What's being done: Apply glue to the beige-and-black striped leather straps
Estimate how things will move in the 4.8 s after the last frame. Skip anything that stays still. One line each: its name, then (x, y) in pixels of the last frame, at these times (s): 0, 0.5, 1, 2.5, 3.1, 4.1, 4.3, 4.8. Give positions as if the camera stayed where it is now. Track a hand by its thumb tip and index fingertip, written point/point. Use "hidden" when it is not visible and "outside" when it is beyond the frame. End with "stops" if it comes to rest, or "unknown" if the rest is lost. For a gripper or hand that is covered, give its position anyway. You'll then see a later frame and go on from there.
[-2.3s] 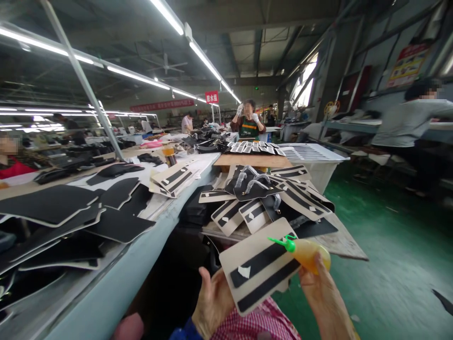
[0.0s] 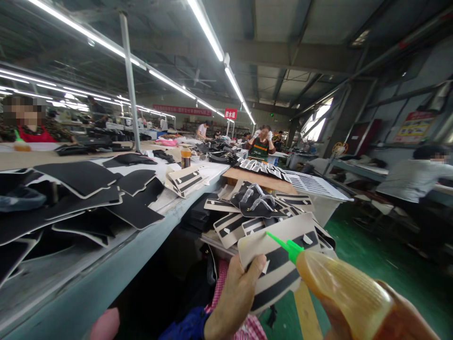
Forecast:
glue bottle with green nozzle: hidden (340, 296) (327, 300) (356, 299) (381, 295) (379, 292) (387, 291) (389, 299)
beige-and-black striped leather piece: (279, 262) (276, 257) (278, 257) (280, 267) (281, 268) (273, 268) (274, 268) (274, 272)
left hand: (266, 252)/(271, 250) (263, 251)/(262, 247) (265, 251)/(263, 249) (271, 258)/(265, 250) (268, 264)/(262, 250) (261, 263)/(256, 255) (262, 266)/(256, 256) (260, 269)/(254, 259)

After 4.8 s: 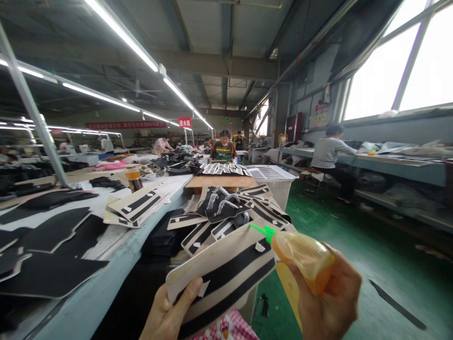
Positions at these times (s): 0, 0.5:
glue bottle with green nozzle: (303, 257) (312, 254)

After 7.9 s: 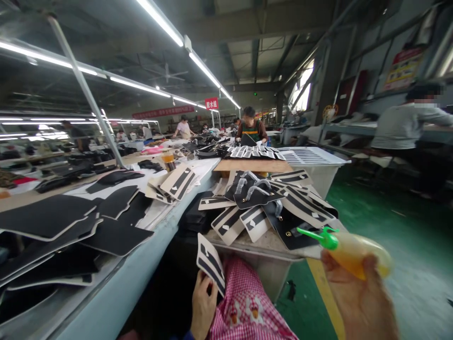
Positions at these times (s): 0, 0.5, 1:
glue bottle with green nozzle: (356, 255) (321, 251) (312, 247)
beige-and-black striped leather piece: (211, 263) (189, 285) (197, 271)
left hand: (216, 278)/(215, 282) (191, 300)/(184, 288) (191, 265)/(199, 270)
right hand: (364, 249)/(356, 239) (327, 246)/(321, 235) (317, 242)/(312, 234)

